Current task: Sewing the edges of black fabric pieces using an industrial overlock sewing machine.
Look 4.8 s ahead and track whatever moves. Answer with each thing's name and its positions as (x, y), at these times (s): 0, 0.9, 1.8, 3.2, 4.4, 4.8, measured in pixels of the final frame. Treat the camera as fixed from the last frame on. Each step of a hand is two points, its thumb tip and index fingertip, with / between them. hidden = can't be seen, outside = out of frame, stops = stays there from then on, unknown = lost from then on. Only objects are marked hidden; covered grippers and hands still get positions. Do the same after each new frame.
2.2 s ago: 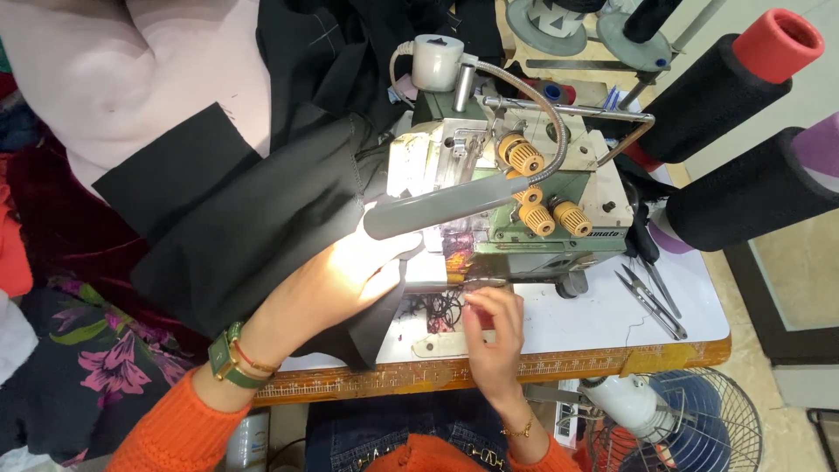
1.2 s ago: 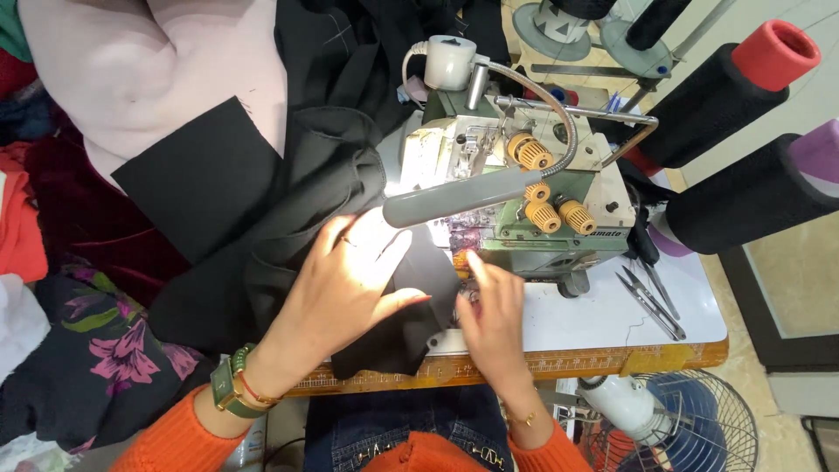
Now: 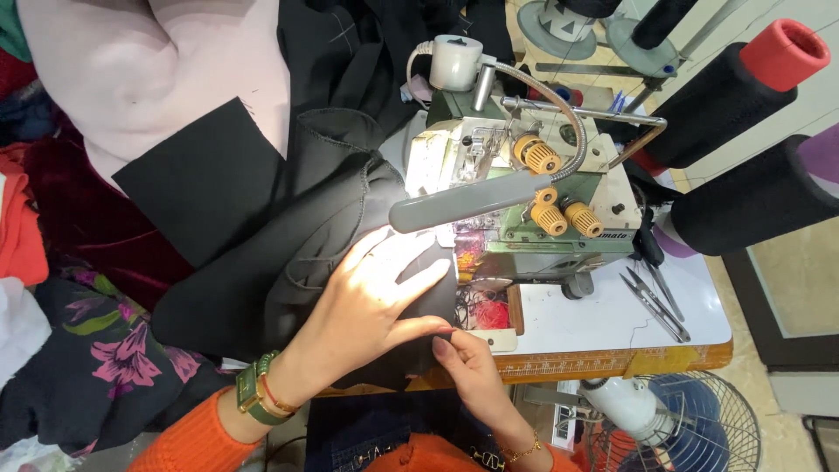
black fabric piece: (288, 256) (305, 243) (307, 236) (278, 250) (307, 273) (292, 378)
left hand: (453, 324)/(441, 264) (458, 339)/(442, 271) (447, 338)/(440, 275) (432, 284)/(398, 199) (382, 394)/(341, 364) (450, 465)/(414, 462)
right hand: (435, 340)/(416, 344) (434, 322)/(424, 357) (440, 299)/(419, 323) (406, 355)/(384, 337) (452, 335)/(440, 353) (472, 315)/(451, 309)

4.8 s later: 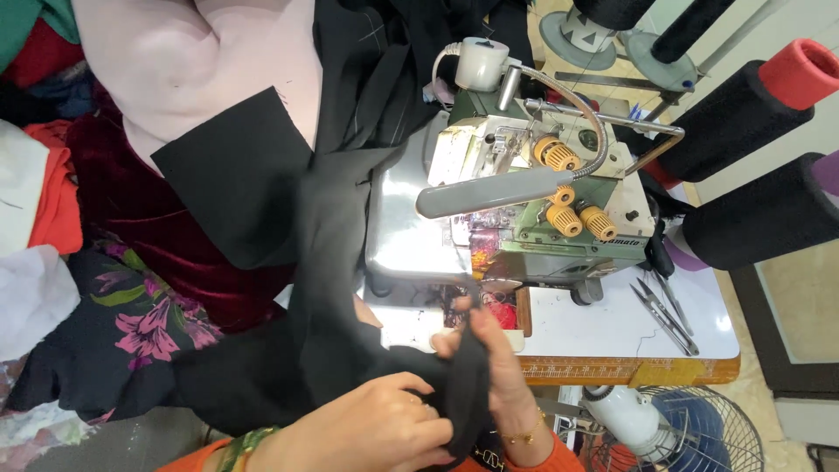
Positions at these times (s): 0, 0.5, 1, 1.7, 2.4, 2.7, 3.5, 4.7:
black fabric piece: (315, 347) (474, 358) (485, 420) (363, 455) (363, 455) (363, 455) hidden hidden
black fabric piece: (249, 170) (249, 170) (249, 170) (269, 199) (305, 261) (325, 295) (327, 313) (442, 358)
left hand: (455, 452)/(419, 447) (454, 391)/(429, 395) (421, 437)/(417, 433) (242, 170)/(204, 154) unknown
right hand: (482, 310)/(461, 304) (515, 276)/(492, 274) (730, 389)/(726, 381) (515, 418)/(510, 393) (387, 402)/(370, 339) (381, 379)/(360, 361) outside (529, 361)/(542, 335)

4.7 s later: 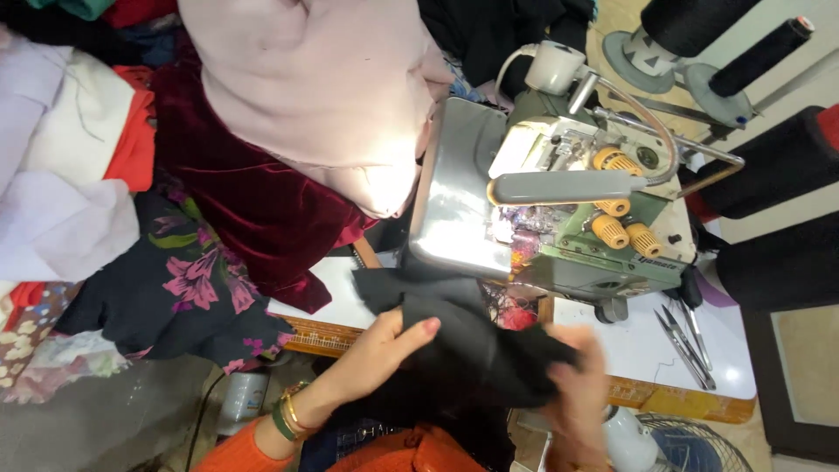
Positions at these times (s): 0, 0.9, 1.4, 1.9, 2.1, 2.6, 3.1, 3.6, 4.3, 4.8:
black fabric piece: (472, 347) (492, 367) (452, 379) (450, 353) (430, 350) (380, 307) (392, 317) (396, 315) (403, 296) (404, 280)
left hand: (435, 325)/(422, 338) (430, 343)/(408, 260) (459, 338)/(444, 339) (421, 337)/(420, 327) (390, 292)/(376, 281) (501, 325)/(490, 254) (514, 316)/(504, 249) (519, 307)/(505, 242) (520, 317)/(512, 262) (509, 318)/(506, 261)
right hand: (549, 368)/(565, 344) (623, 333)/(644, 319) (465, 422)/(470, 336) (529, 324)/(519, 305) (516, 315)/(506, 294) (447, 320)/(441, 324) (446, 353)/(439, 375) (451, 350)/(439, 368) (466, 329)/(455, 344) (465, 302)/(455, 321)

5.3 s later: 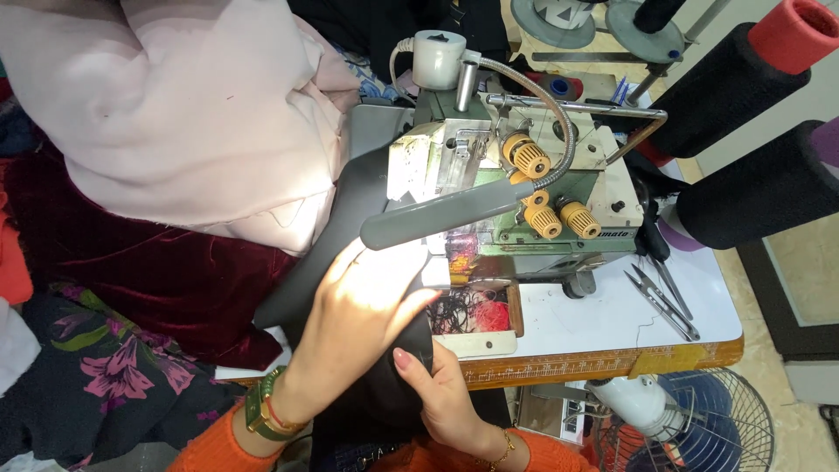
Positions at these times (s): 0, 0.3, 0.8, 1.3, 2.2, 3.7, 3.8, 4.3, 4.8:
black fabric piece: (361, 288) (363, 297) (363, 313) (375, 340) (383, 324) (387, 311) (388, 311) (387, 301) (385, 288)
left hand: (439, 293)/(423, 247) (411, 242)/(415, 222) (396, 249)/(377, 250) (424, 317)/(407, 257) (455, 325)/(446, 251) (414, 270)/(412, 239) (415, 269)/(414, 236) (413, 251)/(411, 210) (398, 228)/(413, 197)
right hand: (399, 353)/(391, 355) (396, 335)/(390, 328) (398, 345)/(391, 308) (467, 341)/(445, 320) (495, 336)/(475, 319) (468, 340)/(468, 313) (477, 334)/(467, 314) (475, 335)/(458, 317) (446, 349)/(424, 348)

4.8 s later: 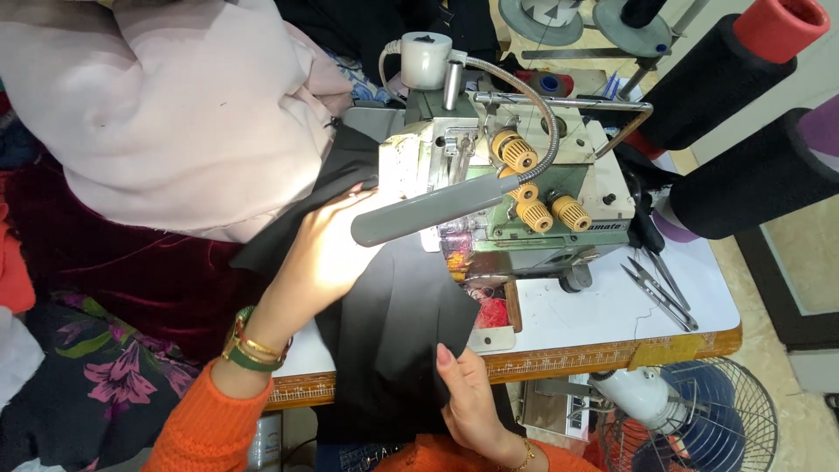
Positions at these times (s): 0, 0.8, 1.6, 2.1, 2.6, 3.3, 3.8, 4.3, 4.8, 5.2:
black fabric piece: (380, 288) (363, 280) (346, 265) (344, 258) (334, 257) (326, 248) (320, 241) (329, 256) (355, 287) (345, 283)
left hand: (389, 228)/(403, 197) (412, 259)/(418, 239) (431, 299)/(413, 260) (464, 348)/(434, 273) (458, 367)/(432, 283) (426, 335)/(408, 266) (424, 301)/(407, 254) (430, 296)/(378, 264) (397, 289)/(351, 217) (426, 307)/(386, 246)
right hand: (443, 347)/(421, 347) (403, 366)/(427, 394) (414, 369)/(433, 398) (408, 366)/(393, 377) (396, 372)/(396, 369) (356, 338)/(350, 334) (353, 340)/(354, 356) (378, 361)/(372, 337) (420, 358)/(420, 378) (418, 365)/(414, 376)

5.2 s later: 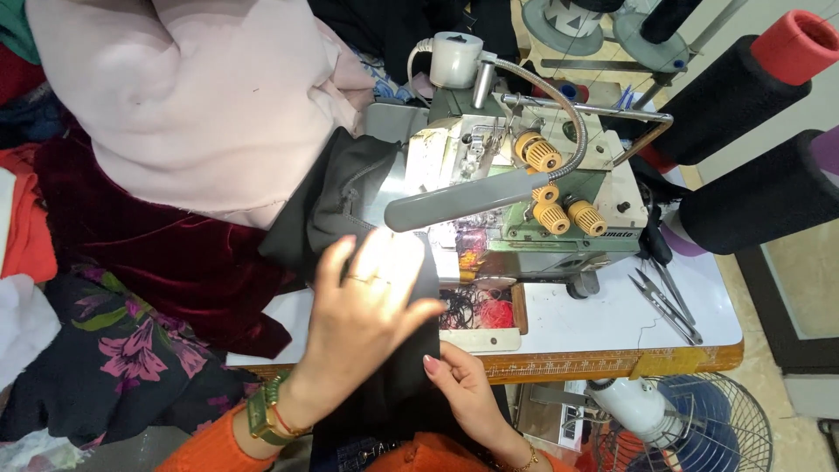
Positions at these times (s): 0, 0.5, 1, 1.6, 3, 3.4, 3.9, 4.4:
black fabric piece: (361, 275) (360, 276) (364, 267) (366, 266) (394, 243) (390, 261) (364, 275) (328, 284)
metal thread snips: (665, 308) (665, 308) (665, 308) (665, 308) (661, 283) (652, 272) stops
metal tweezers: (674, 292) (674, 292) (674, 292) (674, 292) (667, 281) (660, 268) stops
left hand: (442, 303)/(407, 241) (457, 326)/(445, 269) (459, 314)/(444, 255) (464, 331)/(452, 278) (448, 311)/(455, 273) (391, 310)/(360, 262) (294, 291)/(275, 292) (442, 318)/(431, 274)
right hand: (426, 362)/(421, 373) (432, 357)/(421, 365) (430, 360)/(425, 380) (444, 350)/(443, 375) (651, 285)/(661, 275) (610, 292)/(616, 287) (428, 353)/(434, 365) (421, 375)/(422, 396)

